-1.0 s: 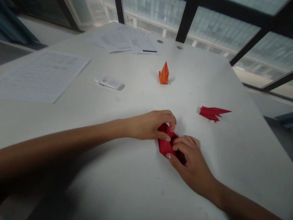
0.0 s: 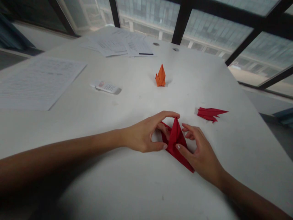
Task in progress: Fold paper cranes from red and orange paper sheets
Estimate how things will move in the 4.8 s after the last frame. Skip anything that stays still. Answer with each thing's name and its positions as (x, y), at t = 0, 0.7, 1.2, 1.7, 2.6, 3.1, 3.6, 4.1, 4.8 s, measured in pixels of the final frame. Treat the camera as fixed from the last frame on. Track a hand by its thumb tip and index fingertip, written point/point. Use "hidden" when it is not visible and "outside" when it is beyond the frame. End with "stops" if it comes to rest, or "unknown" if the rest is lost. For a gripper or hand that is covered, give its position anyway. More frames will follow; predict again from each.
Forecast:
partly folded red paper crane: (176, 143) (176, 147) (172, 138) (171, 137) (171, 145) (172, 150) stops
left hand: (167, 148)/(179, 118) (169, 156)/(181, 127) (162, 135)/(177, 115) (161, 127)/(168, 115) (166, 139)/(173, 135) (167, 142)/(173, 135) (168, 143)/(171, 139) (165, 154)/(172, 148) (168, 145)/(173, 144)
right hand: (179, 144)/(182, 126) (178, 148)/(182, 149) (176, 148)/(175, 141) (174, 152)/(171, 146) (177, 145)/(178, 139) (179, 145)/(178, 144) (174, 158)/(171, 150) (173, 163)/(174, 156) (178, 154)/(176, 153)

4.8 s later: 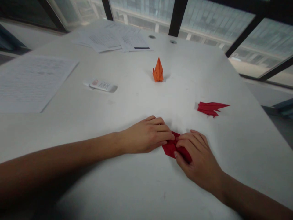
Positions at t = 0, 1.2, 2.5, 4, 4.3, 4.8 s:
partly folded red paper crane: (173, 145) (173, 143) (176, 140) (170, 138) (173, 139) (174, 136)
left hand: (168, 143)/(173, 141) (167, 145)/(170, 135) (170, 145)/(167, 136) (155, 145)/(179, 138) (165, 147)/(165, 143) (169, 146)/(166, 145)
right hand: (179, 151)/(177, 150) (174, 149)/(181, 135) (186, 139)/(184, 140) (183, 147)/(177, 148) (183, 153)/(178, 154) (178, 146)/(176, 147)

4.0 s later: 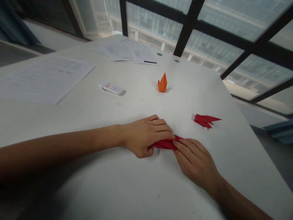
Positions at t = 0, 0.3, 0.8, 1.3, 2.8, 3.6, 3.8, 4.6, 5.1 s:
partly folded red paper crane: (168, 143) (171, 144) (171, 141) (170, 140) (173, 144) (173, 142) (179, 133) (175, 138) (174, 143)
left hand: (154, 148)/(176, 142) (163, 151)/(163, 147) (166, 150)/(163, 149) (166, 144)/(172, 130) (169, 148)/(171, 144) (169, 147)/(173, 134) (173, 143)/(170, 113) (178, 141)/(173, 123) (177, 136)/(162, 120)
right hand: (179, 154)/(173, 154) (178, 159)/(174, 159) (175, 151)/(173, 152) (174, 145)/(174, 141) (174, 146)/(175, 139) (180, 142)/(178, 143) (186, 135)/(183, 139) (179, 139)/(178, 142) (180, 142)/(177, 141)

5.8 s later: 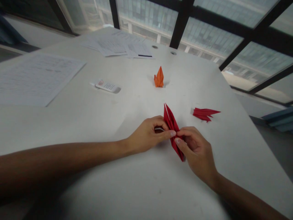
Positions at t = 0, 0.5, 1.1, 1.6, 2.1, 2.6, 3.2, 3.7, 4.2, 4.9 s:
left hand: (176, 134)/(169, 136) (176, 137)/(173, 137) (172, 133)/(169, 128) (172, 134)/(171, 118) (174, 132)/(172, 122) (173, 135)/(173, 113) (167, 137)/(174, 128) (173, 135)/(175, 130) (174, 140)/(174, 132) (173, 137)/(173, 116)
right hand: (178, 139)/(177, 137) (176, 139)/(176, 134) (180, 135)/(180, 131) (178, 133)/(176, 134) (176, 135)/(175, 134) (177, 133)/(179, 126) (178, 142)/(175, 133) (178, 140)/(177, 134) (180, 135)/(178, 134) (177, 134)/(176, 138)

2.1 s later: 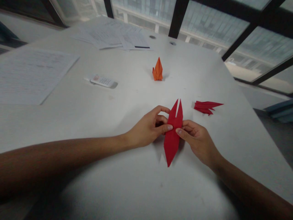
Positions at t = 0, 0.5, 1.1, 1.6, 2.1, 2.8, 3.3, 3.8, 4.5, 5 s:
partly folded red paper crane: (173, 133) (174, 131) (171, 131) (173, 132) (175, 132) (174, 129) (174, 137) (172, 143) (173, 140) (178, 137)
left hand: (175, 126)/(172, 116) (173, 130)/(173, 107) (167, 131)/(175, 122) (173, 129)/(175, 124) (175, 134)/(175, 126) (173, 131)/(173, 110) (177, 135)/(172, 131) (176, 131)/(166, 136) (175, 129)/(173, 111) (174, 143)/(175, 129)
right hand: (177, 129)/(176, 128) (178, 127)/(179, 121) (179, 136)/(175, 128) (179, 134)/(177, 129) (180, 129)/(179, 128) (177, 128)/(177, 132) (178, 130)/(179, 139) (178, 130)/(181, 142) (174, 135)/(175, 141) (180, 129)/(186, 124)

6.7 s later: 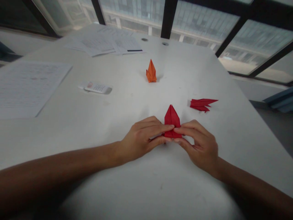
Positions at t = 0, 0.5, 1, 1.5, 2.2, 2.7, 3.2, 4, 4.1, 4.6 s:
left hand: (170, 142)/(178, 128) (171, 139)/(178, 127) (169, 141)/(175, 132) (157, 142)/(172, 147) (172, 131)/(164, 120) (169, 129)/(166, 118) (169, 128)/(163, 120) (169, 130)/(174, 126) (169, 129)/(173, 126) (168, 130)/(167, 119)
right hand: (175, 139)/(173, 132) (176, 136)/(173, 130) (177, 137)/(173, 134) (177, 146)/(174, 137) (175, 130)/(175, 123) (176, 129)/(173, 129) (177, 128)/(173, 125) (178, 129)/(172, 130) (178, 129)/(171, 129) (175, 135)/(173, 133)

